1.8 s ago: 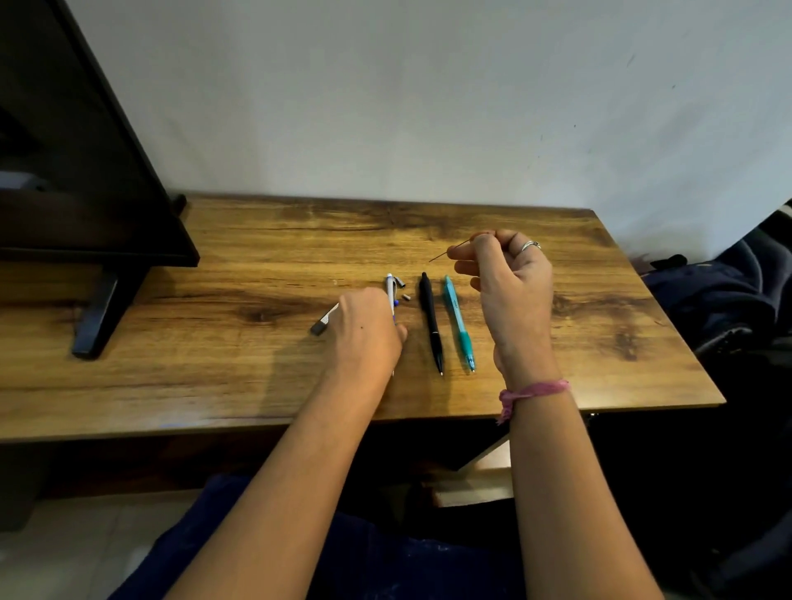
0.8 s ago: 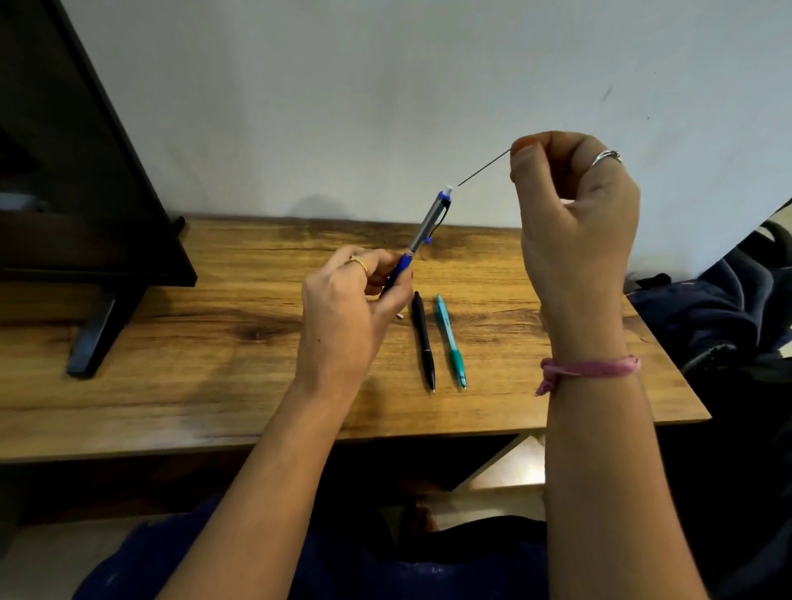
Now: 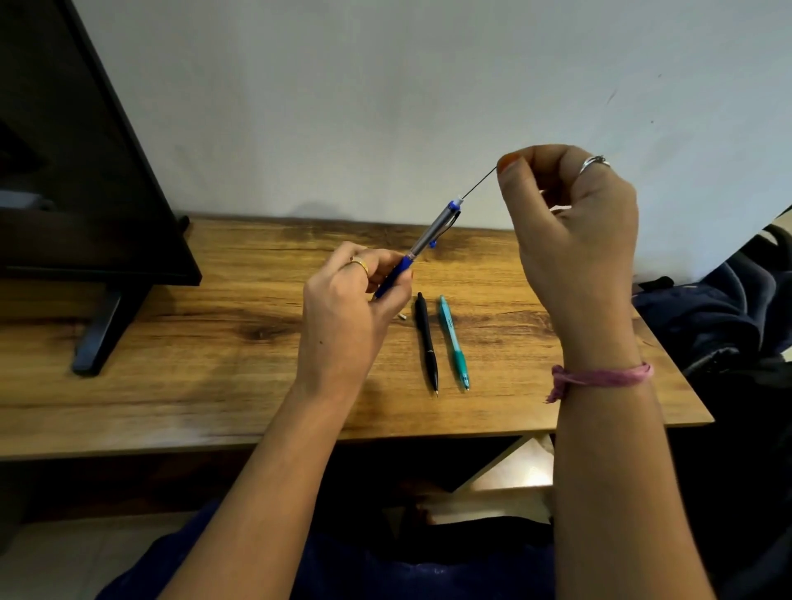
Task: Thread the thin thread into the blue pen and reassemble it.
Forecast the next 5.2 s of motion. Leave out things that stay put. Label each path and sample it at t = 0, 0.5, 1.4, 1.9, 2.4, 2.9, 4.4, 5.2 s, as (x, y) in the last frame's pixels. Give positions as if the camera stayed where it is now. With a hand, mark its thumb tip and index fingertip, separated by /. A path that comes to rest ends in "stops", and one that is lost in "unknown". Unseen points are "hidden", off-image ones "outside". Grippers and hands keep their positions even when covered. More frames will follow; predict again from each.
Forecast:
blue and silver mechanical pencil: (416, 252) (413, 259) (394, 291) (378, 340) stops
lead refill case with white label: (320, 333) (320, 333) (320, 333) (320, 333) (320, 333) (322, 325) (363, 250) (335, 316)
small black refill case cap: hidden hidden hidden (339, 362) hidden hidden (408, 226) (347, 300)
left hand: (409, 271)/(399, 252) (409, 275)/(397, 256) (403, 307)/(393, 298) (313, 284)/(318, 281) (318, 296)/(318, 298) (334, 336)/(326, 320) (362, 263)/(356, 244) (348, 320)/(331, 325)
right hand: (514, 149)/(503, 161) (489, 191)/(469, 182) (389, 292)/(393, 291) (380, 324)/(385, 328) (328, 351)/(331, 336) (365, 336)/(368, 332) (408, 222)/(412, 215) (421, 280)/(413, 271)

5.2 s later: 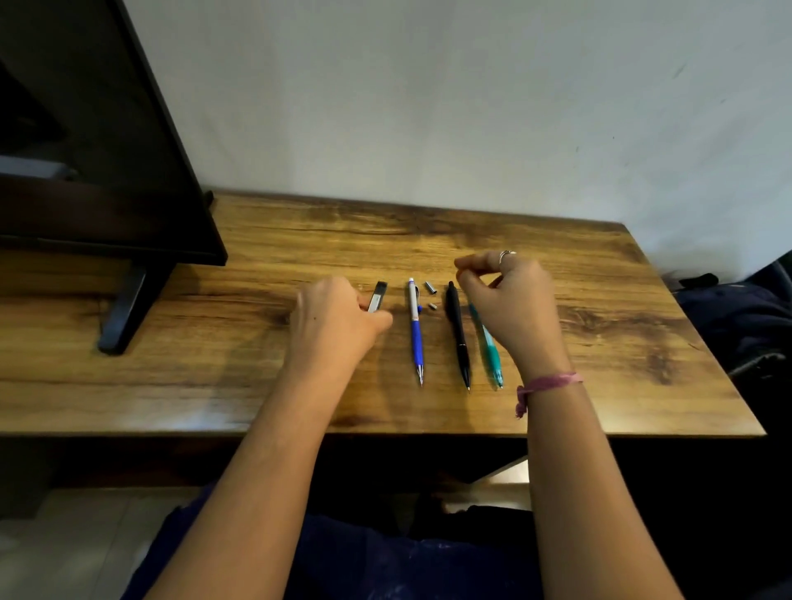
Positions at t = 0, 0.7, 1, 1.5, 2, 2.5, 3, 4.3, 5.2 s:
blue and silver mechanical pencil: (416, 332) (416, 332) (416, 332) (419, 314) (416, 315) (460, 248) (461, 246) (404, 239) (454, 258)
lead refill case with white label: (375, 303) (372, 325) hidden hidden hidden hidden hidden (371, 334) (371, 334)
small black refill case cap: (381, 286) (375, 306) hidden hidden hidden hidden hidden hidden hidden
small pencil eraser plug: (432, 306) (430, 305) hidden hidden hidden hidden (525, 178) (407, 161) (485, 178)
silver pencil end cap: (431, 287) (431, 287) (431, 287) (431, 287) (431, 287) (431, 287) (431, 287) (431, 287) (500, 176)
left hand: (383, 307)/(366, 311) (393, 320)/(366, 320) (432, 310)/(403, 306) (427, 327)/(413, 335) (427, 330)/(406, 333) (457, 274)/(446, 257) (451, 268)/(442, 251) (403, 258)/(405, 247) (444, 287)/(450, 272)
right hand: (463, 268)/(454, 258) (429, 294)/(432, 293) (462, 264)/(457, 269) (492, 241)/(488, 233) (474, 248)/(469, 239) (520, 188)/(513, 180) (535, 174)/(524, 172) (439, 274)/(436, 263) (498, 182)/(484, 157)

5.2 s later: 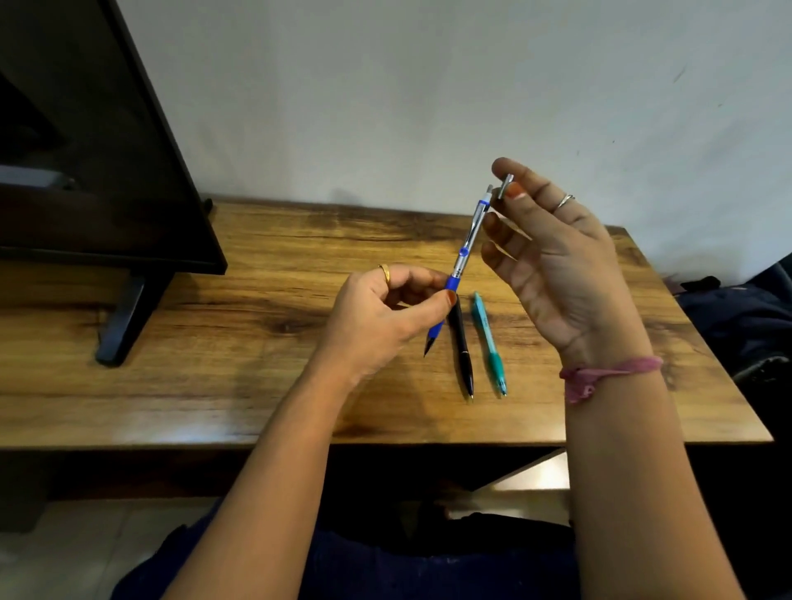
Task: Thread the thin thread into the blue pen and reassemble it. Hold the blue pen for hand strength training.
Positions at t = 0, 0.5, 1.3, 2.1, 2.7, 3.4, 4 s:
blue and silver mechanical pencil: (459, 270) (463, 270) (458, 276) (452, 284) (520, 254) (532, 274) (534, 268)
silver pencil end cap: (505, 186) (513, 181) (491, 201) (480, 210) (585, 198) (605, 231) (606, 217)
left hand: (449, 297)/(454, 282) (452, 301)/(457, 290) (447, 304)/(453, 294) (443, 309)/(450, 300) (363, 251)/(377, 258) (302, 240)/(318, 248) (305, 241)/(320, 248)
right hand: (503, 192)/(489, 166) (513, 187)/(500, 165) (493, 211)/(484, 187) (484, 231)/(460, 219) (580, 203)/(541, 191) (601, 226)/(559, 268) (609, 216)/(552, 260)

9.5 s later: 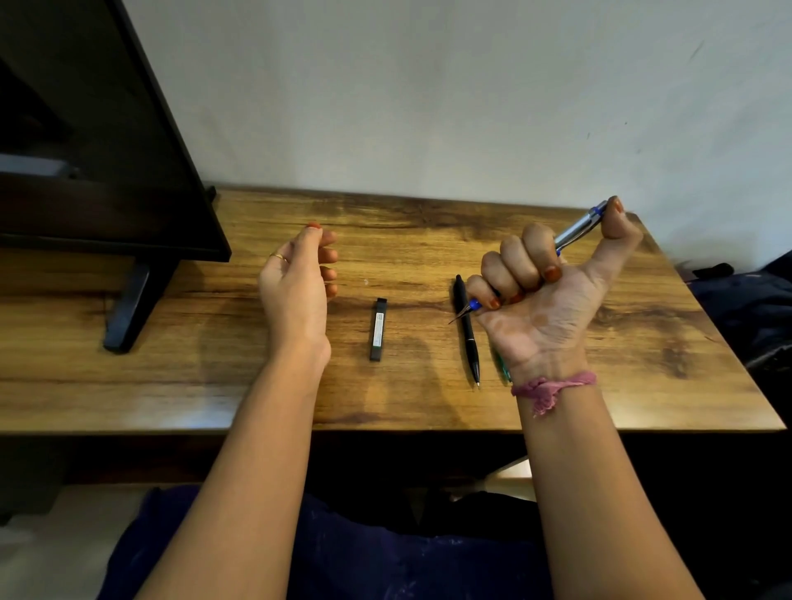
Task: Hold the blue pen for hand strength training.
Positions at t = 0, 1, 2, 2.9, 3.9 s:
blue and silver mechanical pencil: (533, 260) (468, 267) (442, 325) (450, 329) (453, 323)
lead refill case with white label: (377, 330) (377, 330) hidden hidden (427, 327)
small black refill case cap: (381, 301) (381, 301) hidden hidden (426, 298)
silver pencil end cap: (604, 205) (483, 199) (439, 269) (450, 278) (452, 274)
left hand: (316, 226)/(331, 234) (386, 265)/(389, 273) (450, 333)/(442, 344) (450, 313)/(435, 332) (432, 320)/(425, 322)
right hand: (613, 210)/(555, 276) (469, 257)/(462, 244) (521, 278)/(515, 275) (522, 320)/(522, 318) (520, 314)/(524, 311)

